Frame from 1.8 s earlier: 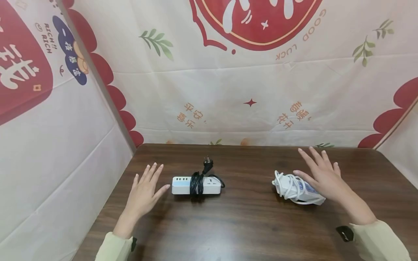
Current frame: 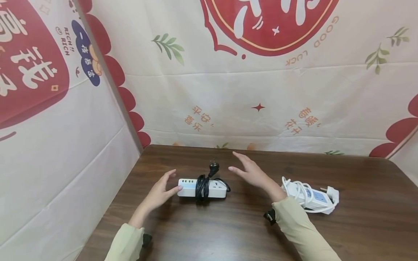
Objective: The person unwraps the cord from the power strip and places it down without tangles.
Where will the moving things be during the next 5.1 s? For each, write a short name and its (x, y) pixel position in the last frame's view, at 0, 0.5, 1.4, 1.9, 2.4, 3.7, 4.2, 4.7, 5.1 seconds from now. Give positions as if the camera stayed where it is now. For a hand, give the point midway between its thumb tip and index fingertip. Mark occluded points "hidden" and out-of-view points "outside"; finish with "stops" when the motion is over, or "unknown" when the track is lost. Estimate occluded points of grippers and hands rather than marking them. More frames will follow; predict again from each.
white power strip with black cord: (202, 188) (202, 188) (202, 188) (202, 188) (203, 188) (194, 179) (191, 180) (189, 184) (191, 189)
left hand: (185, 178) (189, 180) (196, 183) (197, 186) (197, 186) (188, 181) (186, 181) (183, 185) (185, 189)
right hand: (238, 159) (231, 160) (222, 164) (220, 166) (222, 164) (242, 168) (246, 169) (246, 163) (248, 158)

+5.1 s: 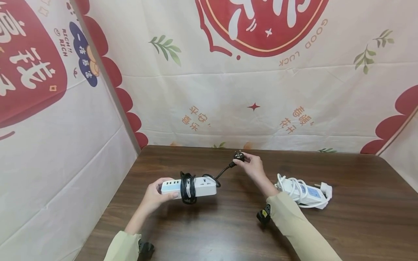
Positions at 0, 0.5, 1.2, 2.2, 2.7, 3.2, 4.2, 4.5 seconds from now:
white power strip with black cord: (188, 188) (189, 189) (188, 190) (184, 187) (182, 187) (179, 185) stops
left hand: (182, 188) (183, 189) (182, 190) (178, 188) (176, 188) (173, 187) stops
right hand: (244, 156) (250, 151) (257, 147) (275, 146) (285, 151) (288, 154) (276, 159) (276, 162)

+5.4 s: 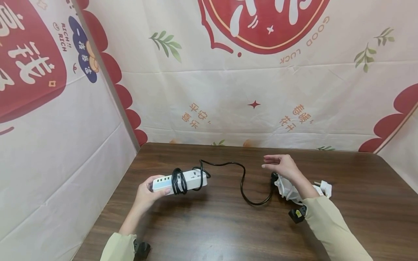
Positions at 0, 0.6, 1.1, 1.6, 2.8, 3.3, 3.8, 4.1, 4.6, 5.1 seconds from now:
right hand: (270, 161) (256, 158) (243, 156) (230, 154) (216, 159) (213, 160) (214, 161) (218, 161) (225, 166) (228, 174)

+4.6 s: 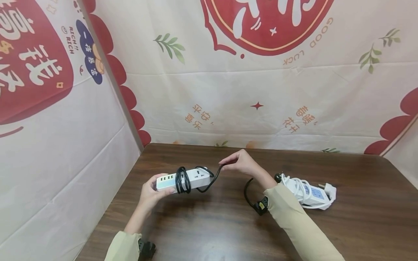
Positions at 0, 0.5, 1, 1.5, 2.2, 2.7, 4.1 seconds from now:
right hand: (227, 166) (231, 175) (230, 180) (227, 184) (224, 174) (225, 165) (241, 147)

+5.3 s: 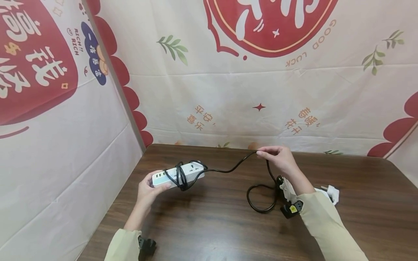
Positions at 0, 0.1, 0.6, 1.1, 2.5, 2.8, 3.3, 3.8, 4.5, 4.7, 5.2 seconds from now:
right hand: (263, 152) (264, 153) (265, 158) (263, 156) (218, 172) (213, 179) (201, 186) (197, 189) (197, 195) (198, 190) (206, 179)

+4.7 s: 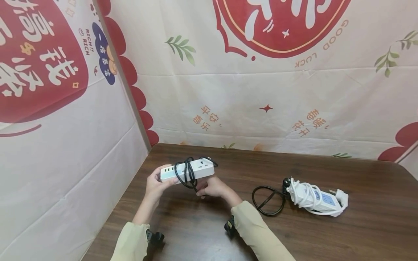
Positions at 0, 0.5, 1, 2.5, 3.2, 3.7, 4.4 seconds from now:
white power strip with black cord: (187, 171) (186, 175) (185, 177) (178, 171) stops
left hand: (181, 173) (179, 177) (178, 179) (172, 174) (169, 175) (171, 173) (173, 172)
right hand: (204, 191) (212, 180) (217, 168) (234, 175) (236, 174) (231, 175) (228, 176)

